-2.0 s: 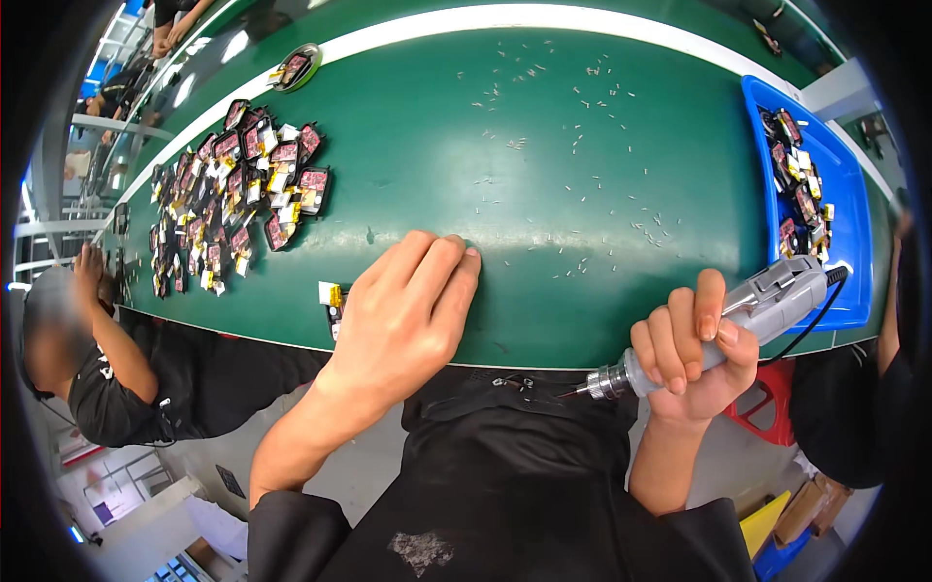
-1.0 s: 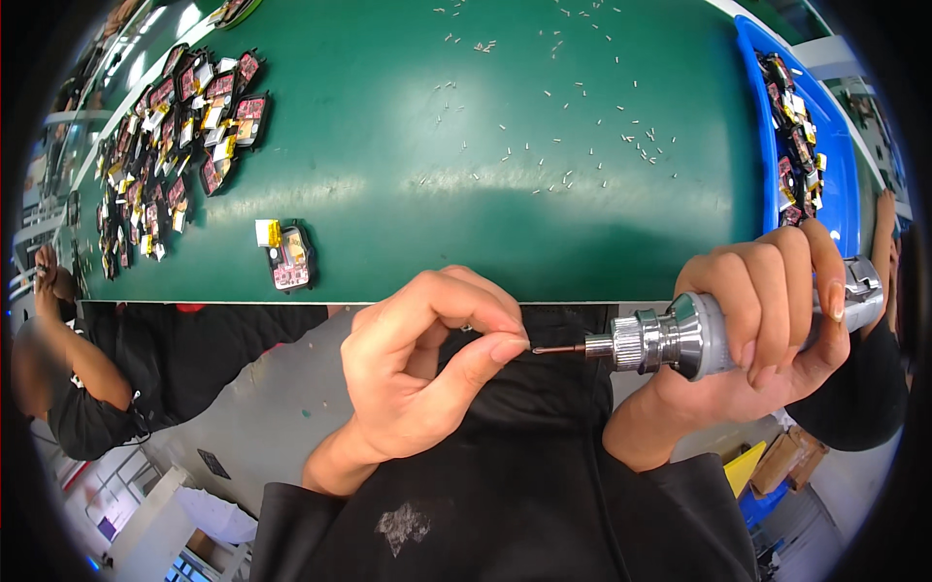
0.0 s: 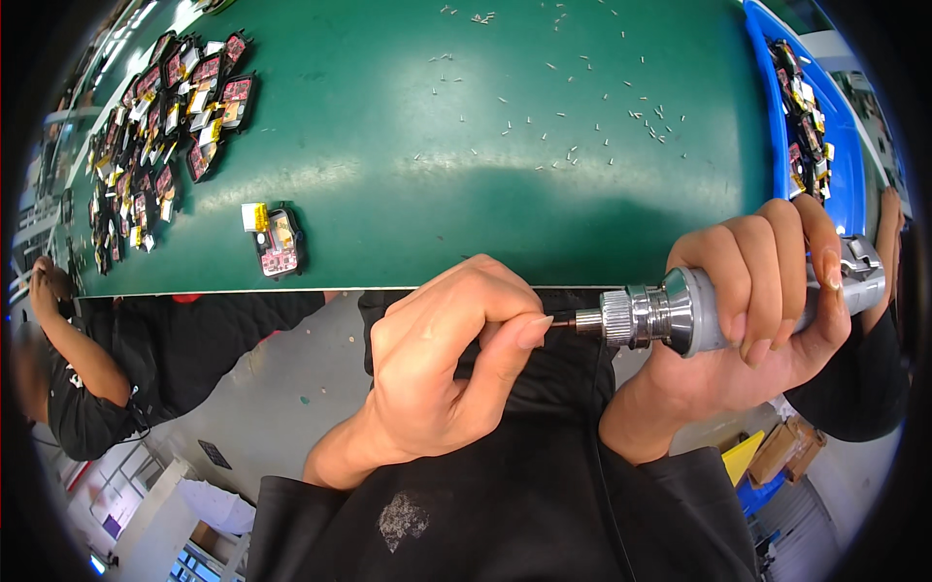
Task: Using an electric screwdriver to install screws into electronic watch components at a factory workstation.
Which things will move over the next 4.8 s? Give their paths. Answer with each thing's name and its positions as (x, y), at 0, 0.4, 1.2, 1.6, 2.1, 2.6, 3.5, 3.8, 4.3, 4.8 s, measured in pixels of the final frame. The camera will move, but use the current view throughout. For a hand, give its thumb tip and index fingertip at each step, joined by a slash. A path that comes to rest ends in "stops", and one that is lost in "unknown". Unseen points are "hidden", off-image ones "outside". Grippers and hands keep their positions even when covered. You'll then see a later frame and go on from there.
grey electric screwdriver: (735, 303) (732, 284) (689, 295) (650, 309) (629, 330) (700, 346) (677, 240) (653, 241) (771, 271) (719, 245)
black watch case with red circuit board and battery: (277, 240) (277, 240) (376, 245) (433, 261) (523, 256) (521, 267) (519, 267) (521, 264) (198, 184) hidden
tiny silver screw: (549, 323) (558, 301) (489, 343) (447, 380) hidden hidden hidden hidden hidden hidden
left hand: (532, 308)/(525, 309) (252, 278)/(260, 230) (350, 247)/(375, 198) (404, 263)/(435, 240) (476, 264)/(502, 235) (475, 293)/(500, 249) (469, 280)/(485, 249) (471, 294)/(491, 252) (208, 215)/(181, 175) (269, 130)/(271, 85)
right hand: (843, 310)/(830, 277) (822, 265)/(809, 252) (766, 251)/(753, 257) (695, 286)/(671, 292) (600, 324)/(581, 320) (750, 361)/(714, 348) (812, 251)/(769, 244) (761, 293)/(719, 270) (817, 286)/(797, 272) (744, 240)/(722, 243)

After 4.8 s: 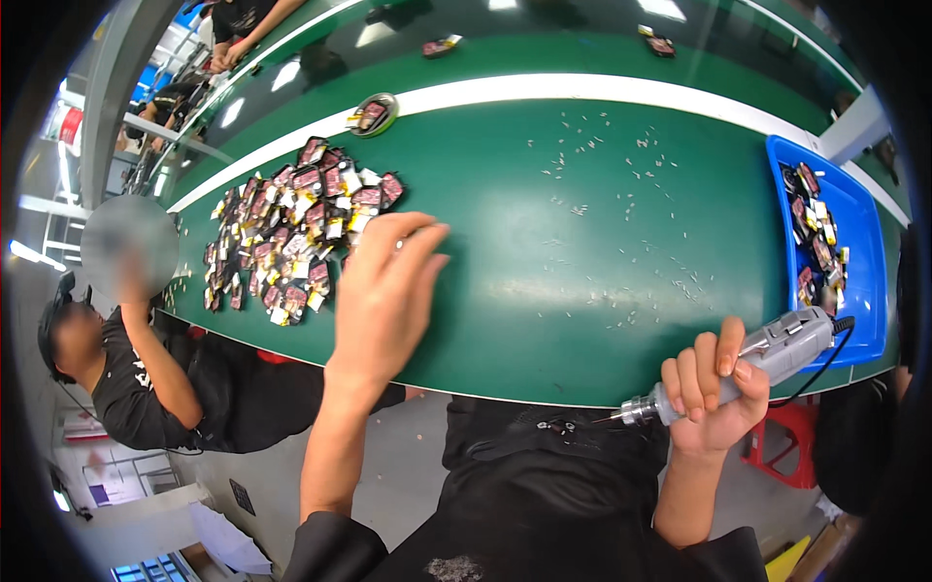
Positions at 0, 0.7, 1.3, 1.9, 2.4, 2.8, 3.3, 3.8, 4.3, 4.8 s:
grey electric screwdriver: (728, 371) (739, 369) (731, 400) (722, 405) (732, 399) (741, 374) (733, 365) (730, 358) (697, 396) (604, 424)
black watch case with red circuit board and battery: (441, 45) (441, 45) (441, 45) (441, 45) (441, 45) (441, 45) (370, 70) (395, 56) (511, 362) (539, 373)
tiny silver screw: hidden hidden (577, 404) (575, 416) (601, 411) (599, 384) (591, 384) (589, 384) (554, 429) (549, 410)
left hand: (423, 263)/(432, 233) (505, 260)/(509, 254) (557, 397)/(560, 386) (565, 406)/(576, 415) (595, 405)/(589, 408) (402, 210)/(412, 188) (378, 81)/(355, 74) (377, 82)/(385, 62) (481, 384)/(506, 342) (510, 393)/(525, 363)
right hand: (746, 365)/(731, 369) (747, 371)/(732, 376) (799, 385)/(795, 376) (797, 401)/(793, 379) (800, 392)/(793, 376) (784, 351)/(772, 355) (746, 350)/(732, 351) (748, 345)/(733, 349) (735, 379)/(723, 383) (567, 423)/(557, 419)

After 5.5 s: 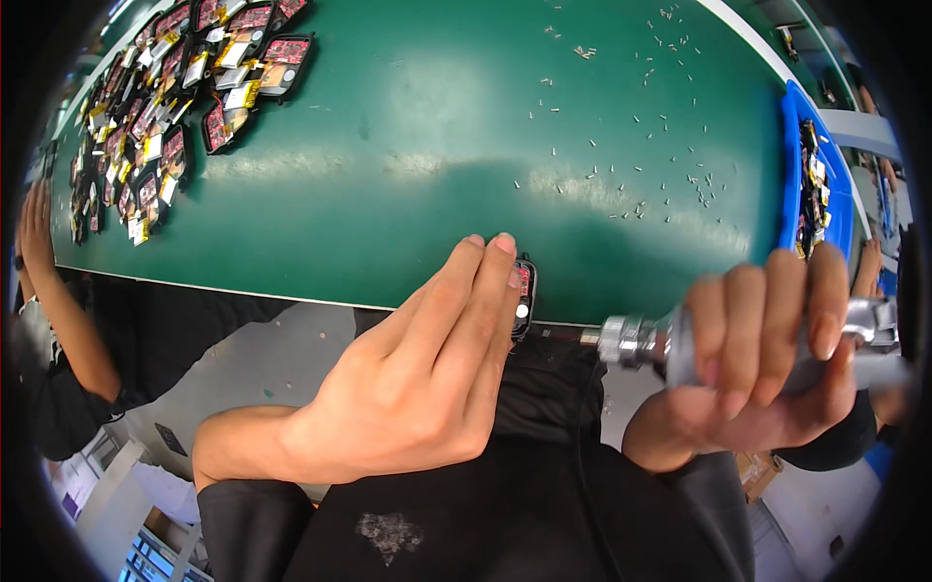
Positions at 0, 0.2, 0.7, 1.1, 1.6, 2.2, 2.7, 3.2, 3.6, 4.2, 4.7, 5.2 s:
grey electric screwdriver: (750, 345) (731, 283) (713, 261) (706, 265) (806, 287) (743, 290) (749, 290) (745, 294) (741, 295) (761, 328) (754, 330) (754, 320)
black watch case with red circuit board and battery: (520, 295) (522, 294) (521, 290) (523, 293) (466, 252) hidden hidden hidden hidden hidden hidden hidden
tiny silver screw: hidden hidden hidden hidden hidden hidden hidden hidden hidden (578, 332) (589, 334) (606, 318)
left hand: (470, 333)/(491, 279) (472, 328)/(492, 277) (481, 318)/(486, 281) (490, 318)/(486, 279) (426, 295)/(449, 231) (416, 21)/outside outside outside (462, 31)/(480, 19) (571, 311)/(554, 318) (588, 323)/(578, 332) (600, 311)/(584, 308)
right hand: (843, 355)/(815, 341) (853, 275)/(821, 266) (833, 257)/(803, 249) (838, 310)/(763, 292) (831, 288)/(806, 268) (749, 291)/(735, 287) (743, 300)/(735, 295) (745, 301)/(736, 296) (752, 294)/(737, 292) (836, 336)/(826, 313) (833, 338)/(825, 314) (826, 323)/(817, 307)

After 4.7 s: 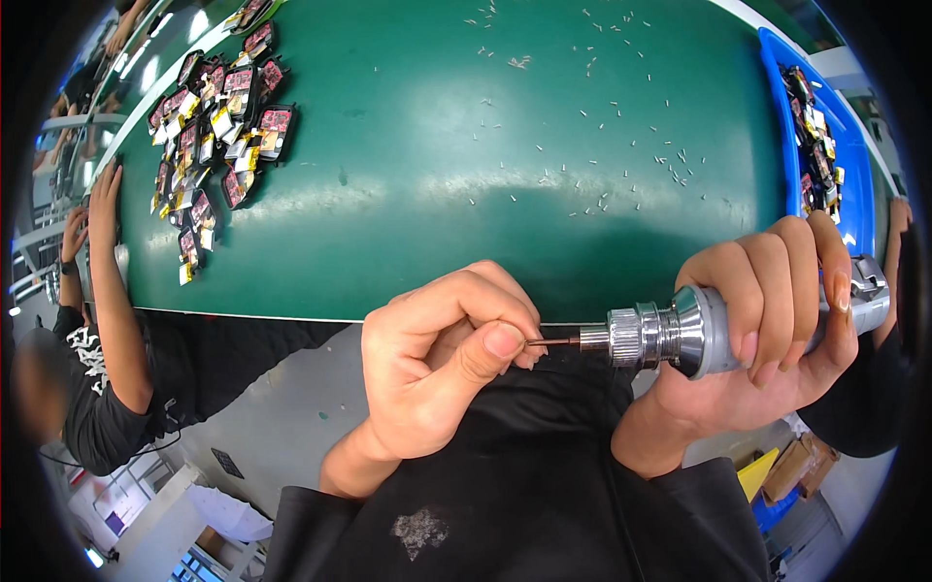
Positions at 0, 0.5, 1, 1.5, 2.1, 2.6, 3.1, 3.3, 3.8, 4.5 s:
grey electric screwdriver: (743, 323) (745, 311) (741, 270) (728, 273) (717, 259) (702, 301) (584, 368) (586, 360) (594, 348) (600, 348)
black watch case with red circuit board and battery: outside outside outside outside outside (449, 251) (485, 269) (497, 280) (505, 272) (504, 274)
tiny silver screw: (530, 343) (566, 325) (540, 302) hidden hidden (498, 359) hidden hidden hidden hidden
left hand: (520, 333)/(526, 342) (556, 318)/(542, 316) (220, 17)/(230, 6) outside outside (416, 288)/(440, 224) (439, 286)/(458, 250) (452, 288)/(470, 260) (487, 301)/(470, 269) (437, 348)/(475, 262)
right hand: (850, 322)/(838, 290) (841, 302)/(829, 283) (777, 252)/(757, 251) (725, 259)/(701, 258) (718, 252)/(696, 255) (720, 288)/(704, 285) (544, 374)/(533, 368) (525, 366)/(519, 352) (542, 359)/(535, 343) (548, 358)/(531, 348)

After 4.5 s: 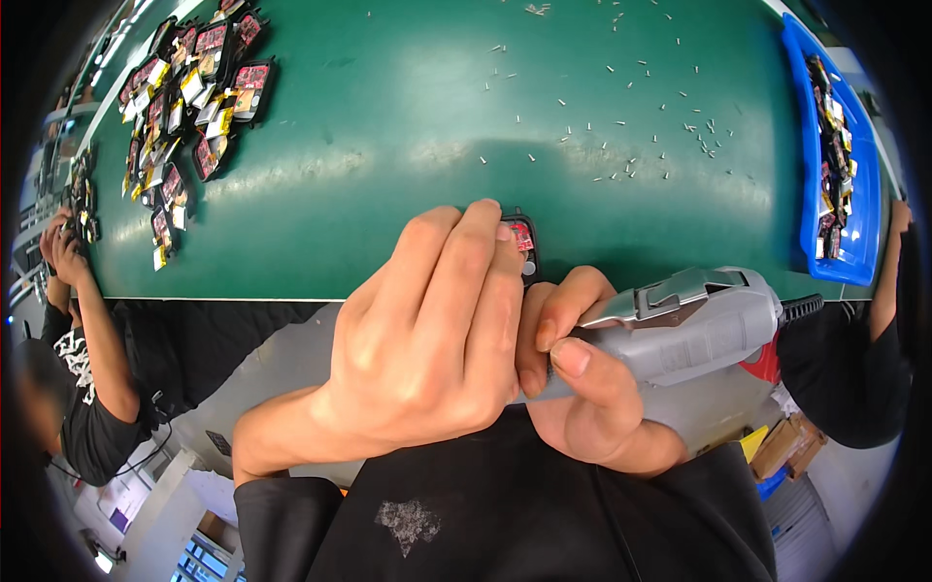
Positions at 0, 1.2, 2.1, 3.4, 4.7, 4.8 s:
grey electric screwdriver: (633, 338) (736, 238) (720, 243) (635, 408) (560, 428) (555, 427)
black watch case with red circuit board and battery: (517, 247) (521, 255) (493, 256) (527, 237) (551, 229) (553, 229)
left hand: (441, 333)/(485, 234) (485, 296)/(493, 239) (470, 282)/(488, 224) (510, 288)/(496, 231) (514, 281)/(513, 232) (515, 281)/(512, 234)
right hand: (576, 349)/(553, 336) (881, 250)/(845, 212) (765, 228)/(688, 225) (550, 354)/(545, 285) (592, 331)/(560, 267) (592, 329)/(563, 268)

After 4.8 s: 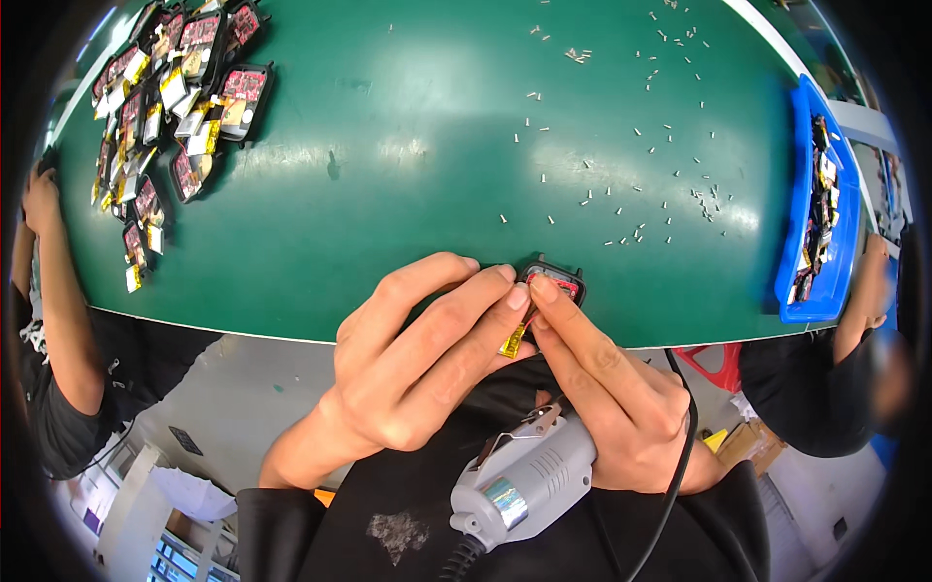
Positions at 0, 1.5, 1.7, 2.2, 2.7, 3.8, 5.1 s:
grey electric screwdriver: (542, 466) (529, 467) (623, 446) (803, 360) (765, 270) (750, 297) (721, 313)
black watch case with red circuit board and battery: (553, 290) (566, 286) (561, 283) (557, 300) (562, 301) (537, 317) hidden
left hand: (508, 330)/(514, 293) (509, 317)/(516, 288) (531, 343)/(528, 287) (516, 325)/(539, 282) (512, 318)/(554, 291) (491, 340)/(522, 302) (332, 273)/(324, 263)
right hand: (577, 375)/(557, 322) (598, 358)/(581, 314) (610, 367)/(579, 316) (860, 394)/(855, 367) (847, 276)/(836, 247) (841, 315)/(833, 282) (761, 297)/(742, 297)

